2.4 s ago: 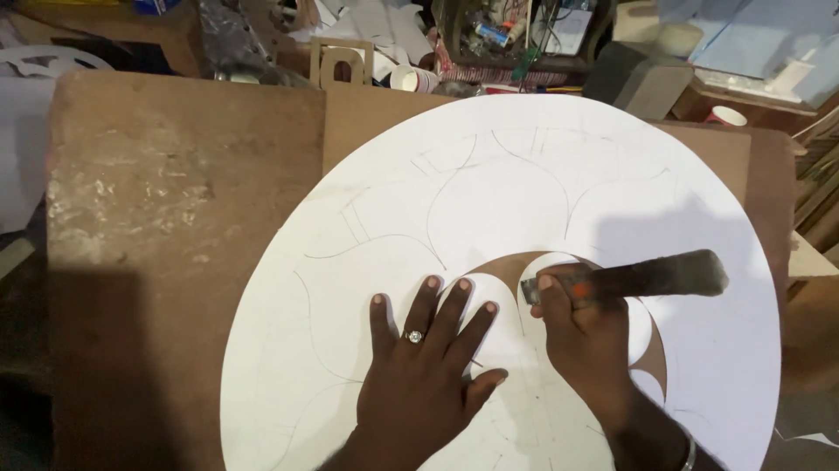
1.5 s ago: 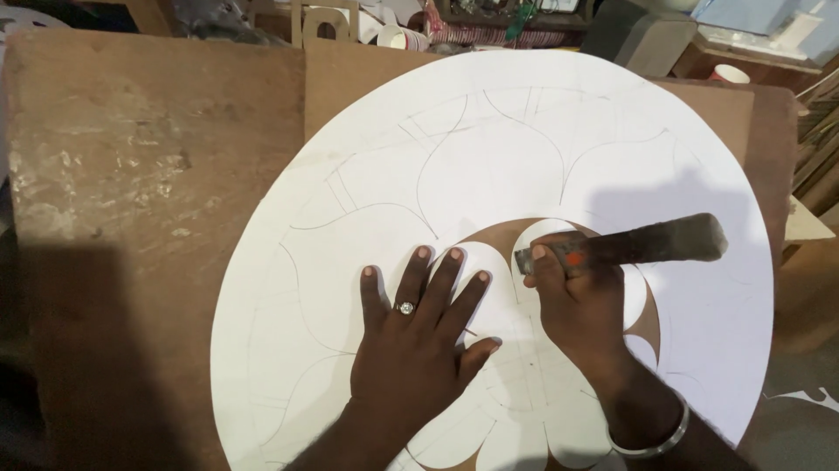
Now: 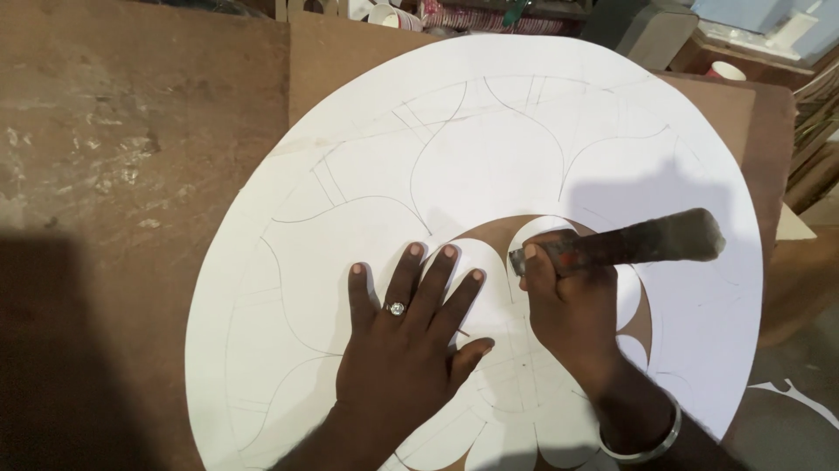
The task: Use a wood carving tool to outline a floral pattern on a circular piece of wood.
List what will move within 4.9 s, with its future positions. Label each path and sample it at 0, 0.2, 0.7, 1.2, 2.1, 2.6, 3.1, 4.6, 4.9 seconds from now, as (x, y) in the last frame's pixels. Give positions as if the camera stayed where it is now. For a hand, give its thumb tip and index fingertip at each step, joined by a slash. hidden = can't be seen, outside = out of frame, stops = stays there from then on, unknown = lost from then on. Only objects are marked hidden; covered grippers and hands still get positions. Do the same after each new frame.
flat metal carving knife with red mark: (616, 246) (618, 246) (612, 248) (609, 249) (602, 260) (597, 262) (596, 269) (649, 327) (606, 406)
left hand: (489, 344)/(474, 274) (489, 342)/(474, 274) (488, 344)/(471, 273) (488, 343)/(470, 273) (485, 342)/(467, 272) (484, 342)/(465, 270) (482, 342)/(465, 270) (486, 329)/(470, 259) (487, 327)/(475, 257)
right hand: (533, 248)/(529, 254) (531, 248)/(526, 256) (528, 250)/(523, 258) (524, 254)/(520, 263) (522, 263)/(520, 272) (520, 272)/(519, 275) (519, 277)/(519, 283) (573, 305)/(566, 285) (598, 356)/(585, 322)

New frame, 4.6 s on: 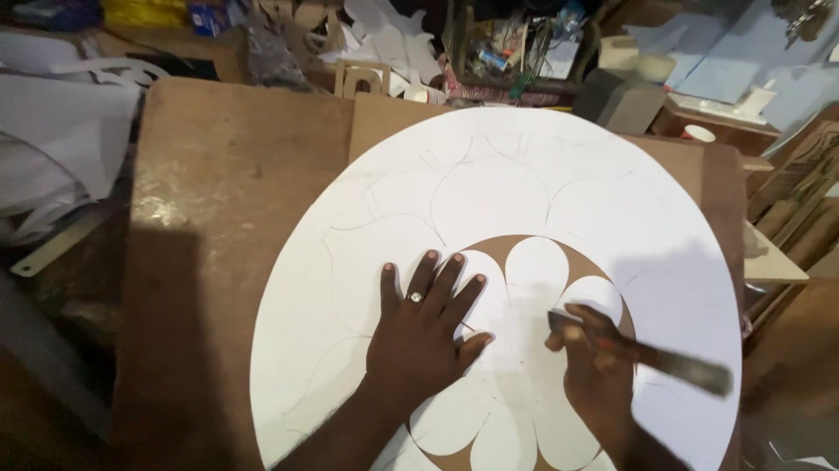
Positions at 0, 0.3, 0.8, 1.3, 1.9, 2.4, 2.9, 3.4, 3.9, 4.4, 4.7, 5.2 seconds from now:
flat metal carving knife with red mark: (636, 351) (604, 428) (562, 351) (567, 286) (609, 337) (606, 330) (603, 313) (630, 389) (597, 281) (652, 299) (639, 362) (625, 354)
round white board with floral pattern: (516, 353) (516, 353) (526, 335) (567, 302) (564, 320) (564, 320) (564, 320) (564, 320) (518, 301) (522, 303) (522, 294) (522, 294)
left hand: (488, 339)/(476, 279) (489, 337)/(479, 277) (500, 358)/(471, 284) (534, 460)/(502, 391) (516, 456)/(503, 403) (511, 448)/(501, 398) (513, 446)/(503, 396) (522, 454)/(508, 394) outside/(601, 452) (526, 427)/(519, 366) (524, 420)/(521, 355) (526, 418)/(519, 356)
right hand: (568, 329)/(564, 313) (595, 380)/(583, 349) (568, 325)/(573, 291) (562, 235)/(535, 240) (549, 333)/(543, 337) (544, 325)/(538, 332) (542, 320)/(539, 331) (577, 355)/(571, 347) (553, 257)/(551, 246) (586, 293)/(583, 291) (573, 357)/(569, 356) (565, 351)/(559, 355)

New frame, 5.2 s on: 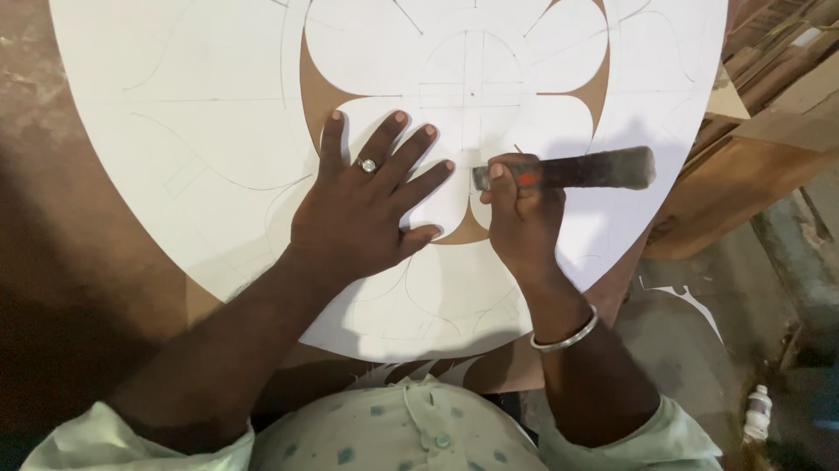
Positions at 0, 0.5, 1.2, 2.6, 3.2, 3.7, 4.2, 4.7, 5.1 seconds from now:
flat metal carving knife with red mark: (562, 173) (560, 171) (558, 150) (550, 152) (547, 160) (550, 163) (547, 169) stops
right hand: (498, 165)/(489, 170) (496, 165)/(486, 169) (494, 159)/(489, 166) (488, 168)/(484, 172) (488, 175)/(483, 182) (488, 178)/(484, 181) (485, 182)/(482, 186) stops

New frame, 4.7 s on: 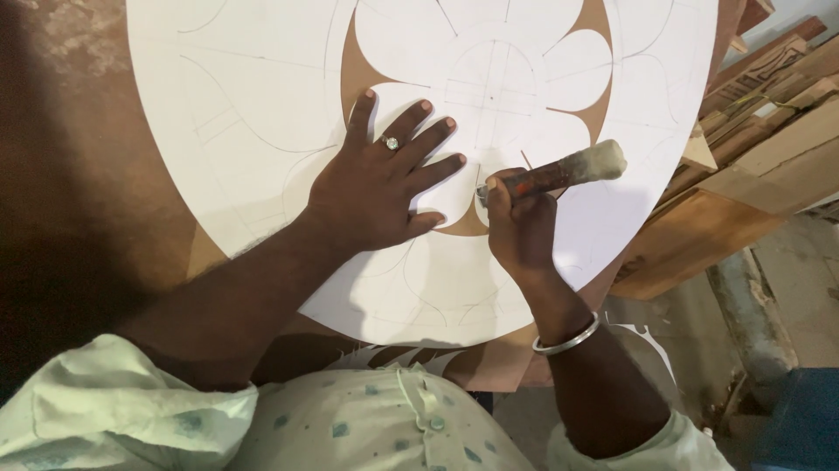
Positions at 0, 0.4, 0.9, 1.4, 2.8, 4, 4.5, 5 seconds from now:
flat metal carving knife with red mark: (551, 177) (549, 178) (548, 183) (546, 186) (573, 214) (417, 321) (477, 271) (515, 239)
round white board with floral pattern: (481, 97) (481, 97) (481, 97) (481, 97) (481, 97) (510, 152) (483, 164) (473, 163)
left hand: (440, 223)/(457, 157) (440, 223)/(456, 157) (439, 222)/(456, 156) (438, 222)/(455, 157) (439, 226)/(458, 158) (403, 145)/(472, 37) (468, 27)/outside (450, 62)/outside
right hand: (493, 182)/(490, 187) (492, 183)/(488, 190) (489, 187)/(487, 194) (489, 191)/(487, 197) (511, 208)/(509, 200) (407, 288)/(405, 247) (468, 224)/(464, 190) (471, 215)/(462, 199)

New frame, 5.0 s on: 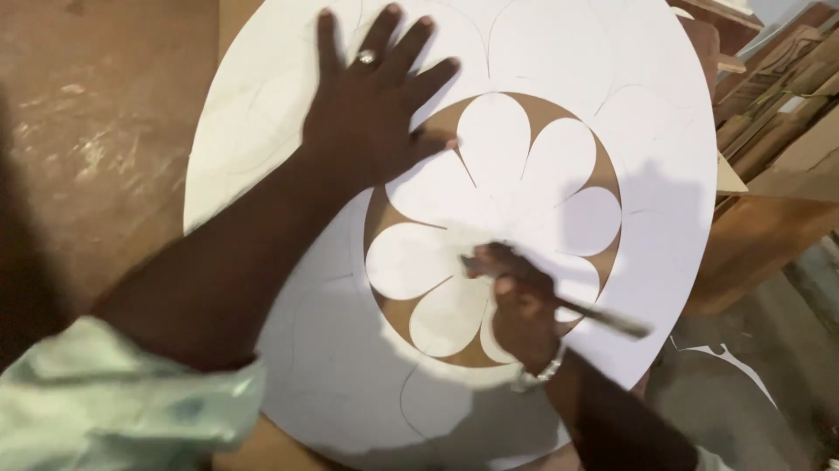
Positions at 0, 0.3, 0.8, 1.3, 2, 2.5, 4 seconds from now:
flat metal carving knife with red mark: (553, 298) (595, 195) (569, 122) (568, 117) (567, 115) (563, 114) (557, 125)
round white board with floral pattern: (492, 233) (466, 220) stops
left hand: (451, 150)/(451, 65) (440, 147)/(448, 68) (436, 154)/(456, 101) (438, 157)/(457, 109) stops
right hand: (502, 283)/(489, 270) (525, 186)/(521, 164) (486, 133)/(482, 139) (484, 130)/(481, 137) (482, 128)/(479, 141) (476, 131)/(475, 138) (475, 143)/(471, 147)

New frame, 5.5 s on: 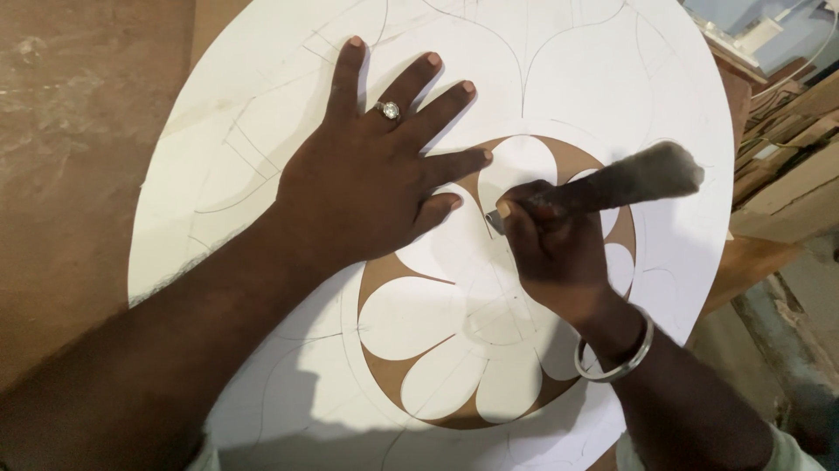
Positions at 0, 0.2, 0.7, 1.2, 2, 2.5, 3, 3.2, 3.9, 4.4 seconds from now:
flat metal carving knife with red mark: (593, 191) (593, 194) (591, 200) (591, 205) (613, 259) (565, 319) (516, 326) (522, 302) (529, 265) (525, 269)
round white board with floral pattern: (494, 287) (494, 287) (494, 287) (494, 287) (494, 287) (494, 287) (542, 234) (533, 224) (510, 214) (501, 214)
left hand: (458, 206)/(482, 153) (455, 205)/(479, 153) (455, 204)/(477, 154) (456, 203)/(478, 153) (452, 235)/(484, 175) (468, 239)/(495, 181) (464, 227)/(485, 155) (457, 244)/(463, 157) (427, 339)/(429, 255) (429, 341)/(432, 262)
right hand: (506, 210)/(502, 215) (505, 214)/(499, 216) (506, 219)/(502, 220) (508, 226)/(507, 227) (536, 243)/(536, 230) (563, 296)/(558, 273) (525, 306)/(530, 256) (531, 290)/(538, 239) (533, 254)/(543, 207) (534, 252)/(542, 209)

